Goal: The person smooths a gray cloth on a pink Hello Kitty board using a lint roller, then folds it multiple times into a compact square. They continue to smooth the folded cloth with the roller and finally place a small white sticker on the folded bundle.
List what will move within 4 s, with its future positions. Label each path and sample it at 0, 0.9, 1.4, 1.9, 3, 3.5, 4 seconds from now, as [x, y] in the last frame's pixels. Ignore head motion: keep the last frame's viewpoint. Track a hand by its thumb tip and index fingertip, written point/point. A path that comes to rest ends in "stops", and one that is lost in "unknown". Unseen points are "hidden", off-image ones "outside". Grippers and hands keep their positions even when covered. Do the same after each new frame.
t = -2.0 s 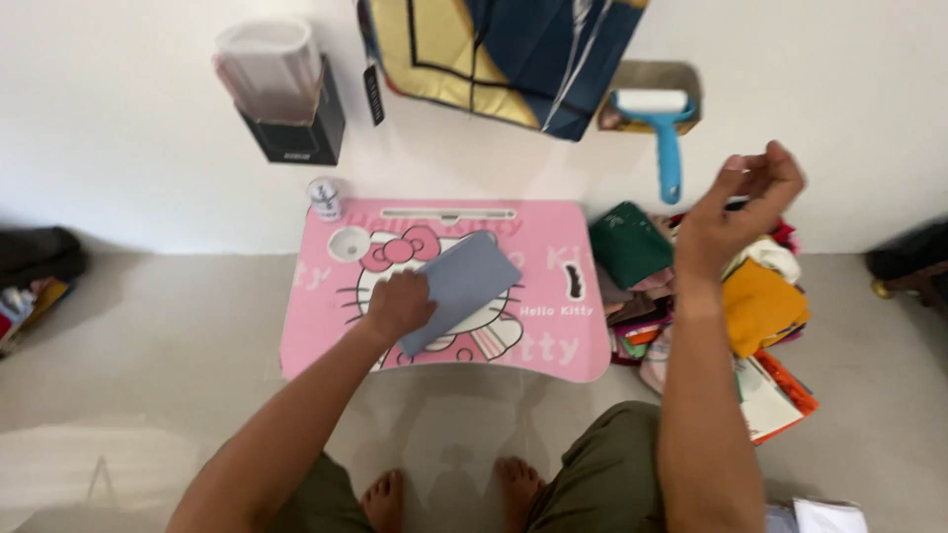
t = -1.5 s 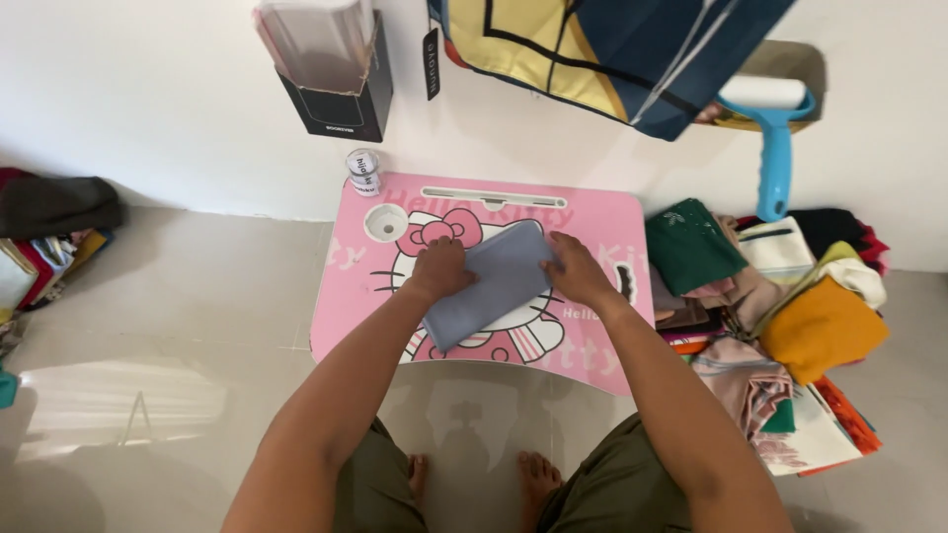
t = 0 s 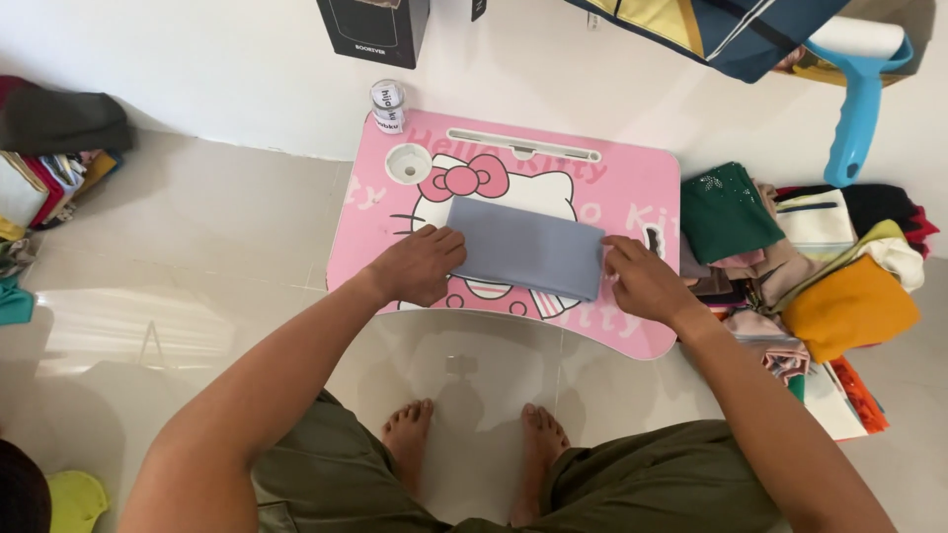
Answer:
gray cloth: [524, 249] [524, 256] [507, 256] [502, 254] [501, 257] [495, 226] [503, 227]
left hand: [443, 278]/[458, 258] [519, 293]/[536, 267] [505, 292]/[518, 271] [496, 298]/[502, 278] [465, 291]/[482, 266] [473, 234]/[458, 242] [473, 227]/[458, 230]
right hand: [620, 282]/[612, 273] [567, 317]/[546, 291] [568, 308]/[553, 296] [543, 321]/[525, 247] [560, 300]/[511, 270] [518, 217]/[527, 235] [526, 225]/[541, 245]

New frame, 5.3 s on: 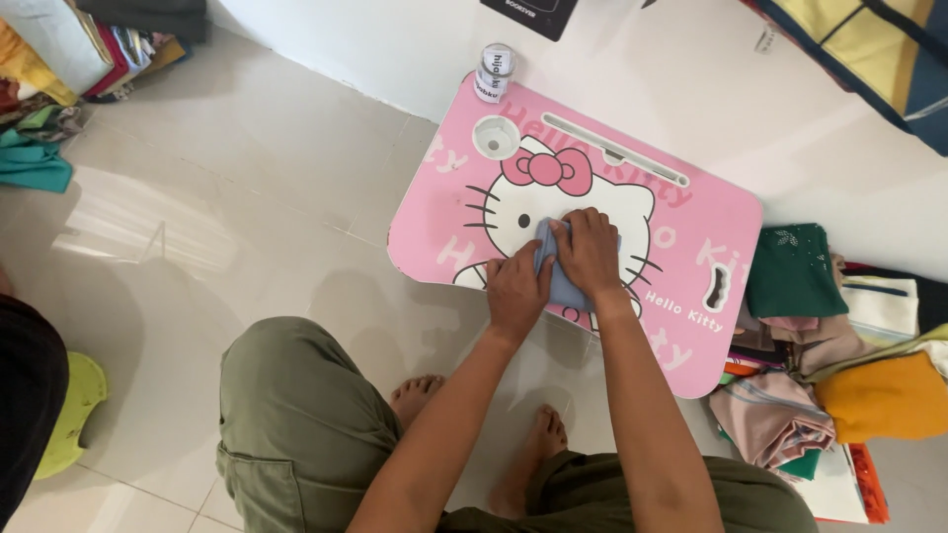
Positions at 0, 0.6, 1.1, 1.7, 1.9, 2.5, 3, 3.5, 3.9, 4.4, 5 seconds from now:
gray cloth: [569, 269] [575, 272] [565, 283] [579, 316] [589, 317] [584, 339] [584, 339] [584, 336] [587, 321] [582, 328] [578, 330]
blue lint roller: outside outside outside outside outside outside [580, 335] [596, 372] [620, 422] [639, 333] [638, 409]
left hand: [551, 256]/[538, 241] [556, 259]/[551, 229] [566, 274]/[554, 234] [567, 313]/[539, 269] [577, 310]/[542, 271] [557, 268]/[505, 225] [540, 268]/[496, 223] [580, 358]/[571, 311] [562, 340]/[558, 310] [556, 338]/[554, 311] [547, 360]/[534, 352]
right hand: [550, 223]/[565, 225] [613, 231]/[616, 216] [581, 269]/[607, 239] [892, 358]/[888, 343] outside outside [596, 372]/[603, 343] [607, 412]/[615, 379] [641, 457]/[646, 425] [648, 373]/[661, 348] [655, 443]/[665, 415]

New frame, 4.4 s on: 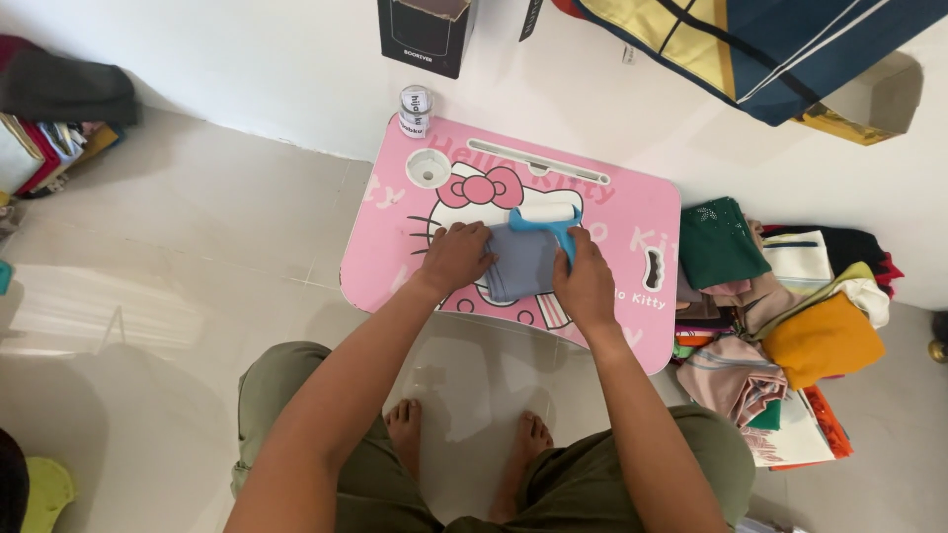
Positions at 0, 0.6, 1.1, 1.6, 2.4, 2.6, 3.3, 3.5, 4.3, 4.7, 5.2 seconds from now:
gray cloth: [523, 262] [518, 261] [514, 264] [511, 267] [519, 270] [514, 269] [517, 285] [518, 293] [516, 288] [513, 282] [520, 308]
blue lint roller: [551, 227] [556, 280] [540, 230] [525, 223] [549, 235] [555, 271] [601, 263] [735, 276] [943, 145] [912, 221] [912, 221]
left hand: [492, 257]/[488, 238] [485, 273]/[475, 272] [479, 273]/[461, 273] [461, 280]/[455, 276] [478, 299]/[488, 291] [469, 307]/[482, 299] [480, 312]/[479, 315] [481, 314]/[490, 305] [493, 299]/[479, 298] [480, 302]/[471, 302] [507, 327]/[500, 325]
right hand: [561, 253]/[569, 233] [572, 300]/[579, 280] [552, 259]/[558, 239] [538, 250]/[545, 228] [563, 266]/[570, 243] [572, 298]/[576, 276] [622, 286]/[619, 283] [747, 295]/[741, 300] [878, 164]/[899, 146] [835, 191]/outside [636, 276]/[662, 233]

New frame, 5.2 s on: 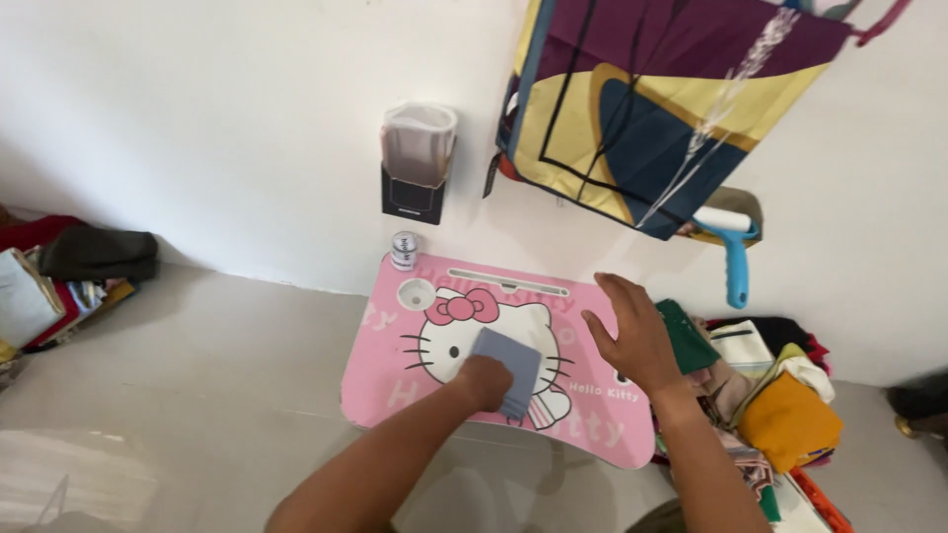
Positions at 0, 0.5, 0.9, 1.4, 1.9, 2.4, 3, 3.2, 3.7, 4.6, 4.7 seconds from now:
gray cloth: [505, 372] [508, 390] [476, 378] stops
left hand: [496, 396]/[490, 395] [505, 382]/[496, 368] [360, 177]/[355, 172] [335, 146]/[330, 150] [363, 162]/[365, 151] [384, 172]/[375, 162] [397, 151]/[397, 133] [395, 142]/[394, 138] [396, 130]/[396, 138] [411, 136]/[409, 140] [413, 136]/[413, 137]
right hand: [585, 314]/[596, 279] [587, 379]/[581, 361] [521, 367]/[513, 348] [549, 349]/[545, 331] [559, 351]/[556, 334] [559, 356]/[555, 339] stops

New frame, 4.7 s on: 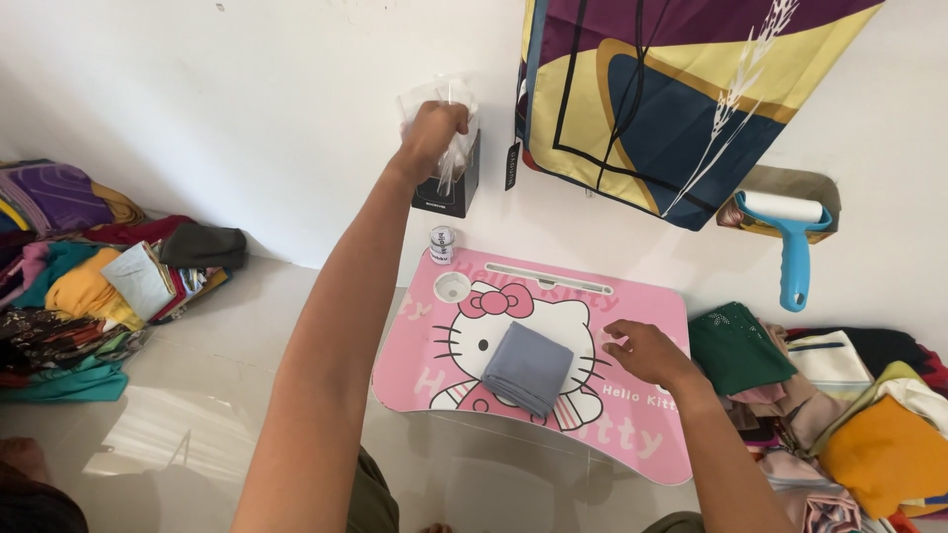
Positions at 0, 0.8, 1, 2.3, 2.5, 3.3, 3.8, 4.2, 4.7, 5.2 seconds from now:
gray cloth: [527, 369] [527, 369] [527, 369] [527, 369] [527, 369] [547, 362] [570, 367] stops
clear plastic bag: [440, 121] [468, 120] [519, 227] [541, 233] [540, 241] [473, 322] [492, 277] stops
left hand: [465, 124]/[466, 125] [444, 73]/[439, 81] [518, 198]/[534, 193] [502, 261]/[502, 251] [496, 261]/[494, 252] [442, 332]/[435, 327] [453, 231]/[452, 229] [455, 234]/[455, 235] [453, 231]/[453, 234] [454, 226]/[455, 225]
right hand: [609, 348]/[607, 331] [607, 335]/[608, 326] [624, 299]/[599, 270] [614, 272]/[625, 258] [614, 273]/[624, 260] [566, 367]/[571, 333] [596, 379]/[602, 353] [607, 380]/[608, 355] stops

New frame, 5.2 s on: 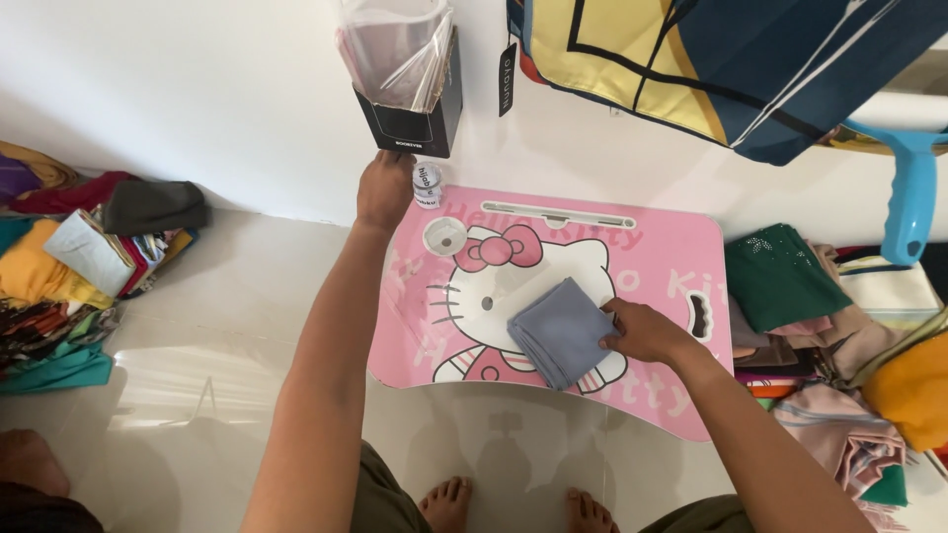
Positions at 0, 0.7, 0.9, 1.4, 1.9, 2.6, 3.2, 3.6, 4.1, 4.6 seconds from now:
gray cloth: [561, 333] [531, 340] [531, 340] [530, 299] [533, 306] [537, 307] [534, 315] [535, 320] [540, 318] [539, 326]
small white sticker: hidden [505, 267] [531, 264] [533, 292] [541, 288] [544, 296] [544, 296] [544, 313] stops
left hand: [406, 167]/[408, 166] [489, 243]/[489, 244] [516, 258]/[518, 254] [512, 291]/[499, 284] [509, 306]/[509, 270] [502, 303]/[535, 285] [509, 356]/[531, 302] [502, 357]/[529, 314] [509, 343]/[523, 314] [502, 343]/[525, 317]
right hand: [604, 344]/[605, 312] [537, 279]/[546, 253] [534, 265]/[535, 263] [541, 294]/[549, 287] [553, 290]/[562, 279] [521, 372]/[525, 308] [531, 362]/[524, 322] [549, 353]/[536, 327] [554, 337]/[544, 315] [533, 380]/[540, 323]

